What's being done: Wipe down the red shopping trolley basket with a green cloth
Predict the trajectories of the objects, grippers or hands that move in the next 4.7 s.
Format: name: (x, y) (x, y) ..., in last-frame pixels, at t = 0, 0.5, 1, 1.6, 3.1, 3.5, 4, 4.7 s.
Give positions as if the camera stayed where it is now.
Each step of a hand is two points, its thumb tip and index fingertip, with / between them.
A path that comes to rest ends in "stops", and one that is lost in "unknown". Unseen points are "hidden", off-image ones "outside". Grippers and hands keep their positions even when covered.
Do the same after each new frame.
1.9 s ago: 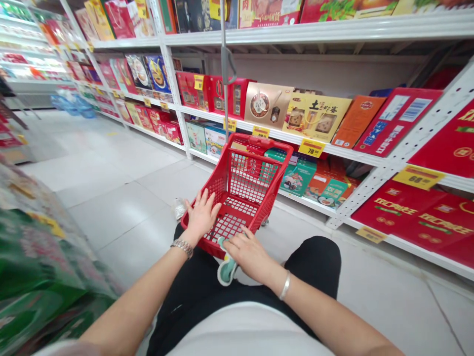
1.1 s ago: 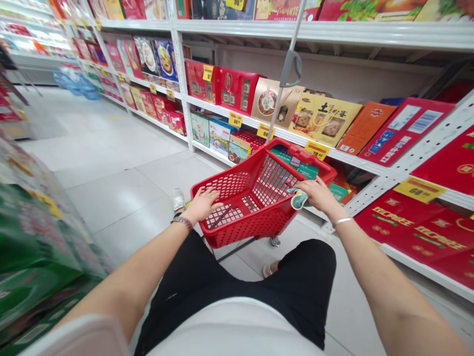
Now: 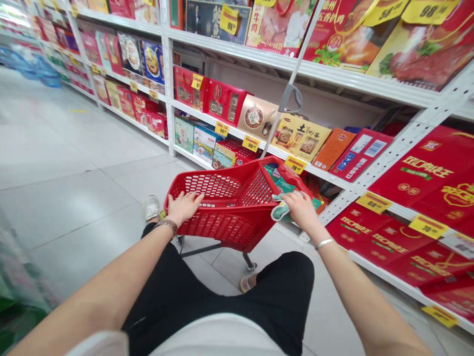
red shopping trolley: (230, 206) (224, 203) (207, 200) (212, 202) (215, 204) (227, 190) (228, 200) (225, 205)
green cloth with white trim: (280, 210) (283, 200) (245, 225) (276, 228) (264, 194) (201, 224) (246, 231) (241, 204)
left hand: (178, 199)/(179, 196) (169, 191)/(170, 191) (218, 196)/(216, 188) (221, 205)/(221, 201) unknown
right hand: (266, 205)/(256, 200) (267, 198)/(258, 193) (235, 216)/(221, 207) (261, 226)/(247, 214) (243, 195)/(238, 191) (189, 214)/(186, 198) (230, 225)/(224, 216) (222, 196)/(220, 195)

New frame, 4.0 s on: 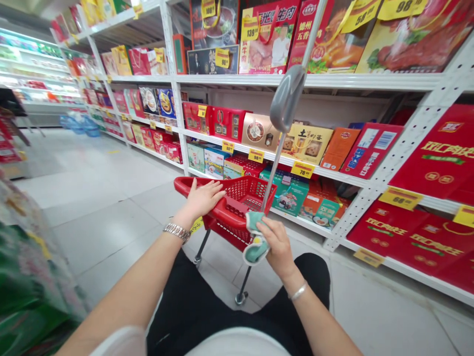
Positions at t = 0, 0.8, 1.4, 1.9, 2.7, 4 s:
red shopping trolley: (236, 210) (235, 216) (226, 231) (229, 231) (230, 220) (229, 225)
green cloth with white trim: (256, 239) (252, 212) (214, 241) (275, 231) (249, 245) (249, 255)
left hand: (201, 193)/(204, 188) (184, 186)/(186, 181) (153, 208)/(163, 203) (149, 200)/(156, 198) (197, 200)/(185, 205) (191, 203)/(192, 207)
right hand: (240, 235)/(233, 226) (231, 207)/(230, 206) (193, 232)/(196, 231) (248, 221)/(248, 217) (233, 236)/(233, 233) (234, 239)/(232, 240)

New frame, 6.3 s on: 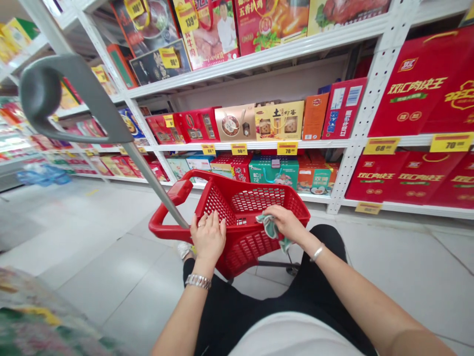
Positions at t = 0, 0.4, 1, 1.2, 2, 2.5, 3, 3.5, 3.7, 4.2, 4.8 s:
red shopping trolley: (243, 222) (243, 222) (242, 221) (243, 221) (246, 218) (242, 217) (234, 216) (234, 205) (229, 201) stops
green cloth with white trim: (270, 226) (253, 222) (252, 223) (237, 230) (291, 216) (239, 224) (253, 222) (274, 204) (263, 210) (254, 235) (262, 224)
left hand: (201, 220)/(198, 211) (201, 220)/(197, 211) (201, 220)/(197, 211) (200, 221)/(197, 210) (202, 220)/(199, 209) (203, 222)/(200, 209) (186, 219)/(188, 211) (189, 202)/(191, 203) (197, 204)/(198, 202) (221, 220)/(220, 223) (228, 235)/(226, 237)
right hand: (249, 217)/(239, 217) (236, 226)/(227, 224) (234, 228)/(223, 220) (220, 237)/(210, 233) (277, 222)/(261, 211) (230, 230)/(213, 220) (243, 227)/(227, 219) (262, 213)/(249, 206) (253, 218)/(240, 210) (246, 238)/(228, 236) (249, 230)/(238, 230)

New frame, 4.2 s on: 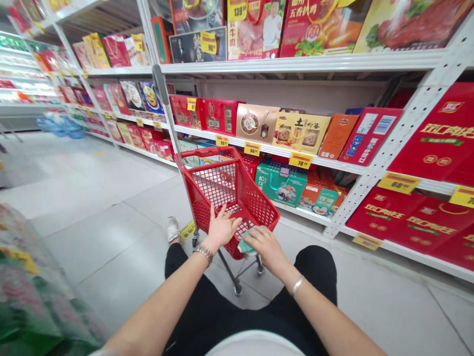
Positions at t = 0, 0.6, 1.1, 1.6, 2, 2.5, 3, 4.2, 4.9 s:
red shopping trolley: (228, 202) (229, 203) (220, 220) (219, 219) (224, 213) (229, 214) (229, 218) (221, 222) (218, 222)
green cloth with white trim: (247, 244) (258, 236) (238, 266) (241, 236) (225, 247) (248, 216) (261, 211) (279, 198) (241, 225)
left hand: (218, 220)/(215, 223) (221, 238)/(219, 239) (172, 260)/(181, 255) (170, 253)/(180, 250) (169, 233)/(173, 229) (185, 239)/(192, 234) (177, 235)/(184, 231) (158, 234)/(166, 230) (190, 223)/(196, 223)
right hand: (238, 245)/(221, 239) (243, 238)/(232, 235) (224, 261)/(207, 263) (222, 235)/(216, 236) (208, 246)/(197, 243) (232, 215)/(221, 212) (242, 206)/(235, 205) (264, 194)/(255, 195) (225, 222)/(218, 219)

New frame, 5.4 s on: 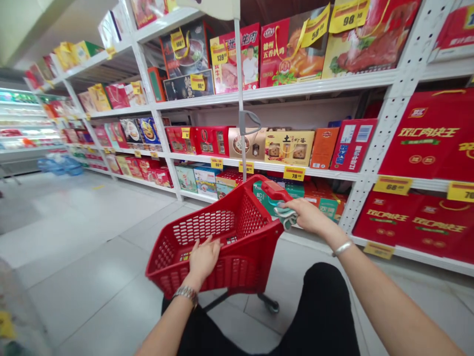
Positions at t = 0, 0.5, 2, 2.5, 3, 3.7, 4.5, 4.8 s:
red shopping trolley: (222, 247) (222, 241) (228, 243) (224, 240) (224, 237) (222, 238) (233, 249) (244, 254)
green cloth with white trim: (285, 215) (266, 246) (247, 253) (269, 230) (203, 254) (258, 223) (259, 262) (232, 272)
left hand: (194, 246)/(199, 247) (196, 235)/(203, 230) (178, 241)/(180, 237) (163, 237)/(171, 234) (167, 244)/(177, 237) (158, 229)/(169, 227) (174, 260)/(189, 241) (147, 260)/(166, 245)
right hand: (273, 217)/(258, 212) (252, 244)/(232, 240) (242, 254)/(218, 239) (256, 233)/(237, 218) (197, 255)/(175, 241) (241, 224)/(230, 220) (231, 261)/(225, 240) (217, 272)/(197, 255)

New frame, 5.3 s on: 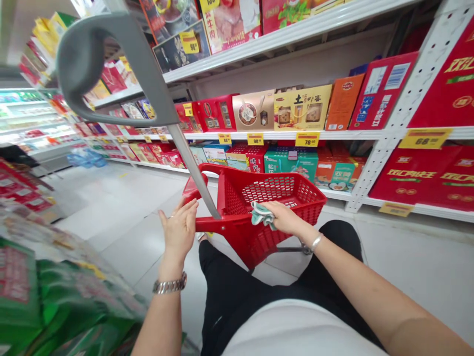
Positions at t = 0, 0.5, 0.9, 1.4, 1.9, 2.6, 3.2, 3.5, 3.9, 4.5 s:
red shopping trolley: (259, 214) (257, 211) (255, 208) (253, 210) (251, 201) (253, 202) (250, 199) (246, 195) (234, 195) (232, 203)
green cloth with white trim: (262, 215) (303, 202) (274, 212) (255, 216) (298, 201) (238, 210) (286, 214) (284, 213) (257, 228) (276, 225)
left hand: (170, 211)/(180, 205) (171, 214)/(176, 205) (217, 198)/(210, 188) (214, 200)/(204, 187) (214, 192)/(204, 185) (210, 196)/(204, 191) (207, 194)/(202, 188) (202, 190)/(200, 187) (233, 212)/(234, 213) (212, 221)/(217, 217)
right hand: (250, 220)/(235, 214) (286, 208)/(277, 203) (263, 221)/(250, 209) (245, 220)/(231, 209) (283, 208)/(276, 202) (230, 219)/(218, 210) (276, 223)/(261, 211) (274, 223)/(260, 212) (249, 240)/(235, 226) (267, 228)/(248, 224)

